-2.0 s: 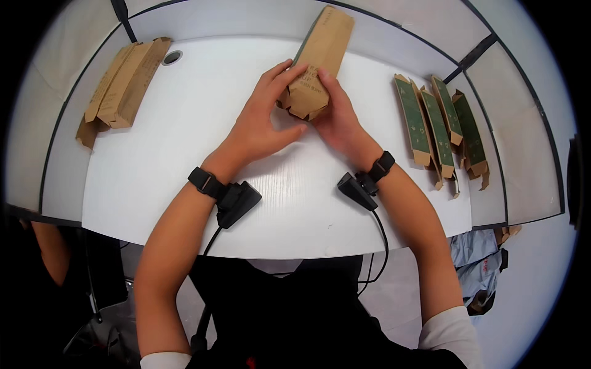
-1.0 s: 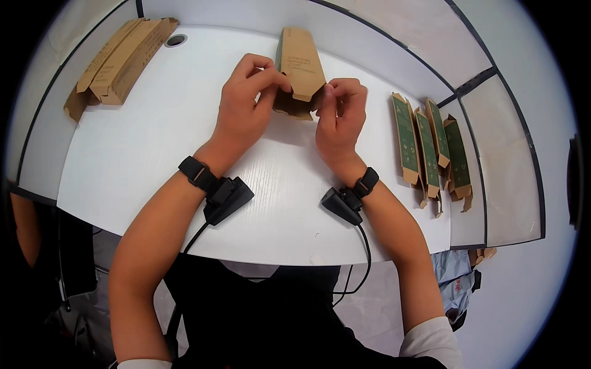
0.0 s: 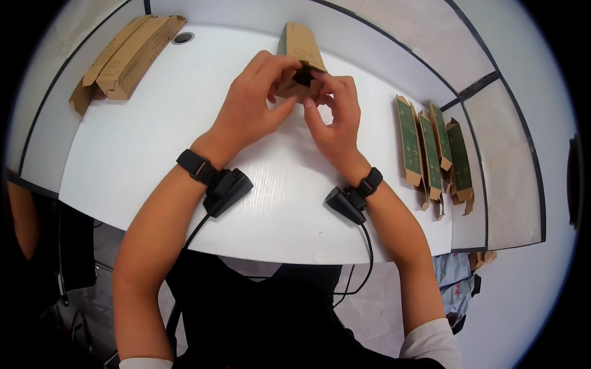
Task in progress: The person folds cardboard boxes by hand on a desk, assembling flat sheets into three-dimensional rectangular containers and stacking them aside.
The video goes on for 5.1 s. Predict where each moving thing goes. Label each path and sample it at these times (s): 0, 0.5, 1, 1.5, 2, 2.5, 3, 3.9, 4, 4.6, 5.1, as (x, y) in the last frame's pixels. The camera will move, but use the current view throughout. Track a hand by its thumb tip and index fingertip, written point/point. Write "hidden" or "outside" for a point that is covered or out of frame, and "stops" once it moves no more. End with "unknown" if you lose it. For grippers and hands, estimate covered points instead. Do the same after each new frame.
left hand: (291, 95)/(299, 68) (283, 94)/(300, 70) (305, 111)/(293, 77) (291, 93)/(294, 72) (297, 99)/(294, 71) (302, 107)/(311, 79) (292, 103)/(312, 63) (280, 99)/(305, 50) (277, 100)/(302, 53) (285, 90)/(303, 40) (290, 93)/(302, 44)
right hand: (307, 102)/(314, 79) (311, 99)/(312, 77) (330, 85)/(325, 80) (312, 90)/(328, 94) (310, 88)/(329, 77) (316, 89)/(332, 88) (307, 91)/(325, 93) (307, 87)/(322, 86) (306, 89)/(322, 74) (305, 91)/(318, 82) (300, 97)/(326, 52)

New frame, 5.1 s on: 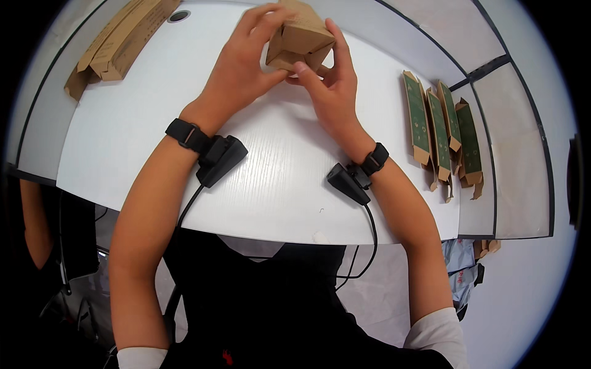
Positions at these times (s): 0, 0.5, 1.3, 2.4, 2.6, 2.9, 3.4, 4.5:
brown and green cardboard box: (300, 35) (304, 34) (318, 41) (297, 39) (299, 40) (298, 41) (303, 43) (298, 34)
left hand: (289, 62)/(299, 11) (278, 35)/(282, 15) (303, 55)/(314, 16) (276, 58)/(283, 21) (277, 59)/(288, 20) (271, 52)/(291, 18) (275, 60)/(304, 3) (276, 70)/(313, 14)
right hand: (299, 66)/(326, 21) (317, 64)/(331, 21) (302, 68)/(352, 24) (293, 68)/(314, 32) (294, 66)/(315, 28) (297, 65)/(316, 29) (296, 78)/(326, 24) (301, 73)/(335, 22)

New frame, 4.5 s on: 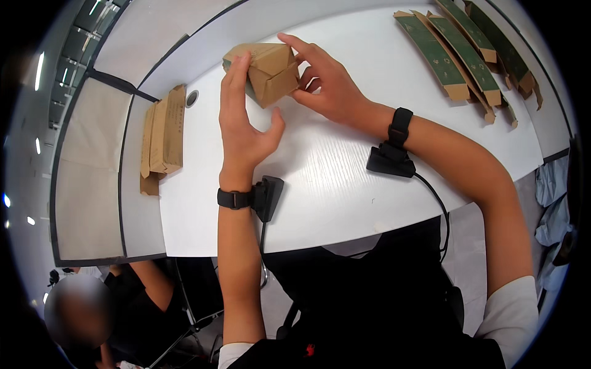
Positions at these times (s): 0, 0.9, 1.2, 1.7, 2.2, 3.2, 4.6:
brown and green cardboard box: (264, 70) (214, 82) (199, 113) (63, 309) hidden hidden hidden
brown and green cardboard box: (432, 55) (432, 55) (432, 55) (432, 55) (432, 55) (431, 49) (270, 76)
left hand: (272, 106)/(253, 54) (230, 105)/(184, 89) (193, 151)/(165, 139) (91, 313)/(89, 325) (137, 242)/(135, 237) (131, 297)/(106, 272) (279, 91)/(245, 49)
right hand: (297, 91)/(281, 37) (294, 102)/(266, 64) (294, 102)/(265, 67) (300, 99)/(273, 70) (304, 101)/(280, 76) (419, 65)/(430, 61) (312, 91)/(298, 49)

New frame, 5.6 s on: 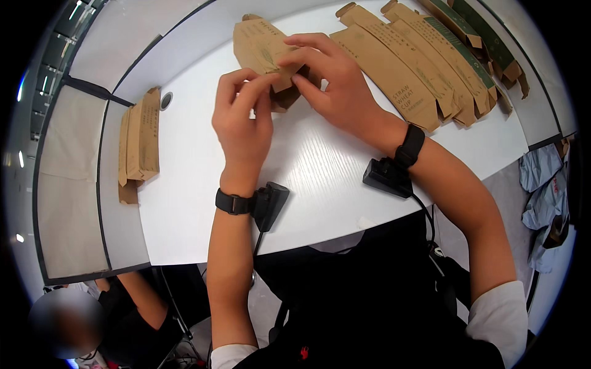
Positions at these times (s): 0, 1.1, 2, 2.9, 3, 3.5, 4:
brown and green cardboard box: (266, 60) (271, 67) (252, 62) (261, 57) (259, 59) (268, 54) (264, 62)
left hand: (261, 89)/(274, 77) (237, 81)/(245, 79) (227, 83)/(233, 72) (257, 87)/(252, 72) (249, 83)/(245, 72) (249, 77)/(242, 68) (257, 87)/(244, 83)
right hand: (298, 77)/(293, 66) (305, 64)/(304, 58) (300, 87)/(293, 70) (289, 95)/(278, 62) (292, 88)/(283, 56) (285, 93)/(263, 69) (278, 98)/(265, 77)

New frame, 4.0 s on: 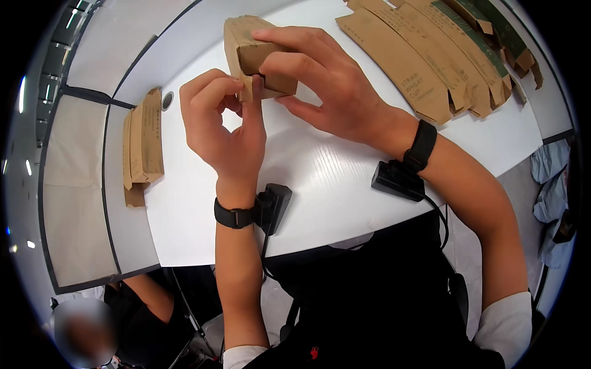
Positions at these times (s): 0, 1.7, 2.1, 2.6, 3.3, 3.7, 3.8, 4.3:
brown and green cardboard box: (257, 55) (263, 60) (263, 64) (259, 56) (223, 58) (71, 347) (80, 352) hidden
left hand: (257, 83)/(241, 79) (256, 77)/(244, 70) (254, 74)/(235, 63) (242, 78)/(224, 46) (228, 87)/(191, 81) (105, 350)/(102, 363) (108, 351)/(111, 364) (119, 289)/(117, 283)
right hand: (281, 92)/(264, 71) (279, 79)/(266, 59) (278, 80)/(264, 54) (291, 84)/(273, 19) (303, 99)/(280, 75) (309, 108)/(293, 90) (306, 108)/(290, 92) (312, 106)/(300, 96)

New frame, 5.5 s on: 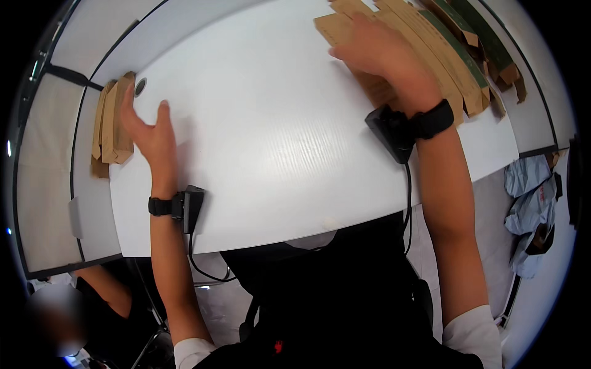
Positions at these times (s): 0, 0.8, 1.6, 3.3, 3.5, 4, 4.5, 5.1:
brown cardboard box: (358, 60) (229, 149) (210, 66) (202, 80) (200, 81) (186, 97) (196, 94) (198, 92)
left hand: (155, 104)/(127, 91) (196, 108)/(201, 65) (211, 108)/(193, 75) (217, 123)/(189, 96) (216, 121)/(178, 103) (180, 121)/(175, 105) (208, 144)/(197, 97) (207, 130)/(195, 102)
right hand: (330, 49)/(343, 18) (208, 123)/(222, 127) (224, 117)/(236, 47) (240, 100)/(233, 91) (236, 108)/(224, 96) (222, 145)/(196, 102) (241, 108)/(209, 84) (230, 120)/(227, 86)

